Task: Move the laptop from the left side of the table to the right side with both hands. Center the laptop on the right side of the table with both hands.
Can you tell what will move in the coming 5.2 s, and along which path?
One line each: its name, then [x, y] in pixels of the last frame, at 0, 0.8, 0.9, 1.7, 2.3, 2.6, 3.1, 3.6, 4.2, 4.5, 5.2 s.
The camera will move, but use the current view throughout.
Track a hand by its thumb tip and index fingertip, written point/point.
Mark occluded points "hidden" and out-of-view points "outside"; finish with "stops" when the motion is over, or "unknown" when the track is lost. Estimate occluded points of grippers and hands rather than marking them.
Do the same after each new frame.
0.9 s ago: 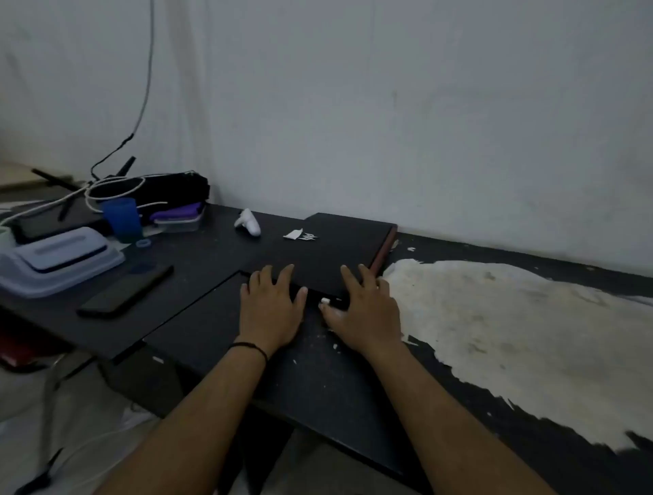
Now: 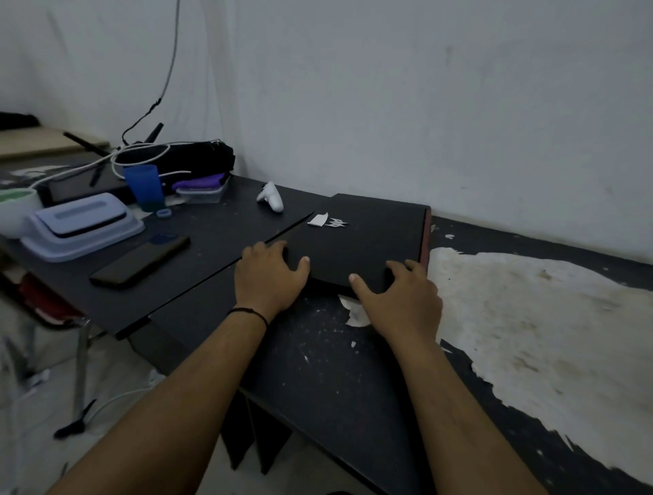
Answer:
black laptop with red trim: [357, 242] [375, 251] [376, 250] [406, 250] [465, 262] [470, 262] [479, 265] [476, 267] [500, 281] [497, 289] [620, 397]
left hand: [305, 257]/[283, 247] [308, 266]/[303, 276] [308, 262]/[304, 270] [349, 252]/[350, 266] [459, 281]/[467, 288] [463, 287]/[472, 290] [388, 283]/[384, 250] [395, 276]/[405, 240] [411, 311]/[419, 274] [400, 296]/[419, 260] [543, 460]/[506, 361]
right hand: [359, 275]/[393, 264] [326, 298]/[339, 265] [329, 297]/[338, 267] [353, 295]/[351, 265] [508, 341]/[503, 313] [487, 340]/[499, 311] [519, 321]/[514, 280] [525, 330]/[520, 289] [539, 340]/[548, 294] [545, 347]/[540, 304] outside

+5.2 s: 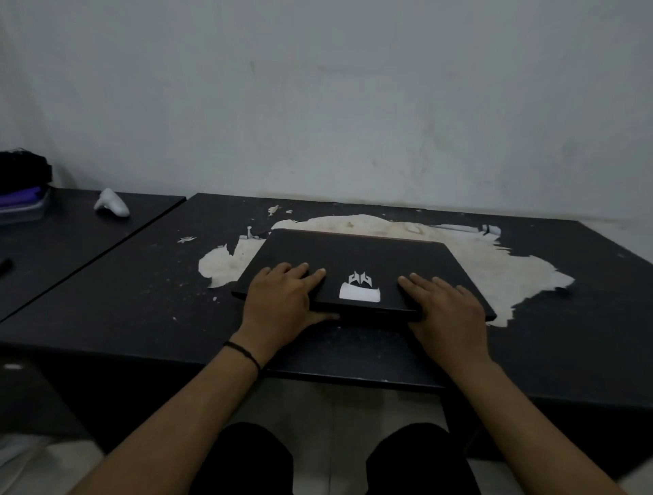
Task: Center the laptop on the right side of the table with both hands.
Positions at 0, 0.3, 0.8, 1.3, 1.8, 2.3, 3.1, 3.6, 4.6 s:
black laptop with red trim: [361, 272] [361, 274] [362, 276] [357, 277] [365, 298] stops
left hand: [334, 319]/[315, 276] [341, 321]/[319, 276] [337, 310]/[317, 276] [292, 288]/[258, 268] [294, 315]/[256, 289] [307, 329]/[284, 297] [327, 346]/[286, 295] [330, 350]/[287, 298] [319, 347]/[279, 304]
right hand: [403, 328]/[403, 284] [387, 330]/[403, 291] [384, 328]/[396, 292] [427, 312]/[462, 293] [447, 339]/[480, 315] [440, 343]/[453, 322] [396, 356]/[442, 312] [400, 362]/[446, 326] [403, 358]/[444, 324]

